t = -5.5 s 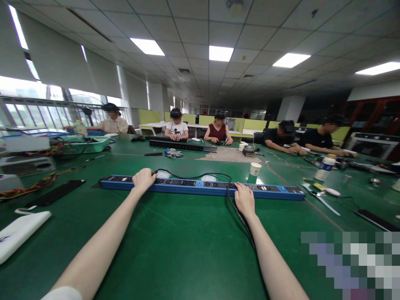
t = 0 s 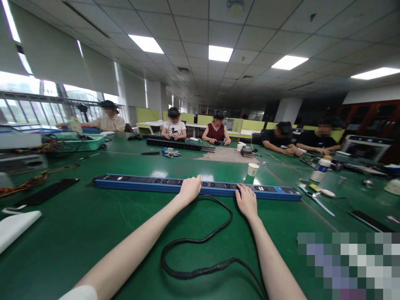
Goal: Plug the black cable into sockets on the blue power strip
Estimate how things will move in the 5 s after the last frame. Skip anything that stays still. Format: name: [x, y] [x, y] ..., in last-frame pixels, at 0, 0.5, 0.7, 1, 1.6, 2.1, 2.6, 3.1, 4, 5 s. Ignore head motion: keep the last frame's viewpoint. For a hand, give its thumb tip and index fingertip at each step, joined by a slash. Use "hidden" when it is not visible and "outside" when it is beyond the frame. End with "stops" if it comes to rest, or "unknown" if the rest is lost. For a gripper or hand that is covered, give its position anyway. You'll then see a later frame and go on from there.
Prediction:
black power cable with plug: [229, 222] [229, 220] [229, 220] [230, 219] [235, 220] [247, 220] [236, 211] [232, 209] [234, 208] [248, 208]
left hand: [200, 183]/[199, 182] [199, 182]/[200, 182] [200, 181]/[197, 179] [199, 171]/[197, 171] [215, 180]/[215, 175] [216, 194]/[216, 196] [210, 206]/[209, 201] [192, 185]/[196, 182] stops
right hand: [239, 191]/[237, 185] [238, 191]/[237, 185] [238, 191]/[237, 185] [238, 191]/[236, 185] [211, 173]/[214, 174] [225, 169]/[225, 164] [221, 181]/[221, 179] [221, 183]/[220, 181] [219, 179]/[220, 178] [241, 179]/[238, 179]

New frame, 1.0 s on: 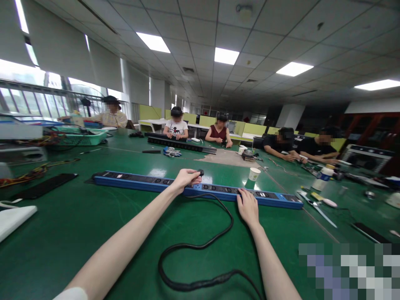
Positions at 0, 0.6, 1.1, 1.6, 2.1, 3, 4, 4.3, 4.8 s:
black power cable with plug: [231, 226] [239, 228] [250, 228] [238, 217] [234, 214] [236, 214] [250, 215] [252, 214] [248, 220]
left hand: [202, 173]/[199, 173] [219, 185]/[219, 179] [219, 198]/[219, 200] [212, 211]/[211, 205] [194, 188]/[198, 185] [193, 188]/[198, 184] [194, 188]/[198, 185] [194, 187]/[198, 185] [219, 197]/[221, 197]
right hand: [240, 197]/[238, 190] [215, 176]/[218, 178] [229, 173]/[228, 168] [224, 185]/[224, 183] [223, 187]/[223, 185] [222, 183]/[223, 182] [244, 184]/[241, 183] [244, 191]/[241, 185] [239, 162]/[244, 162]

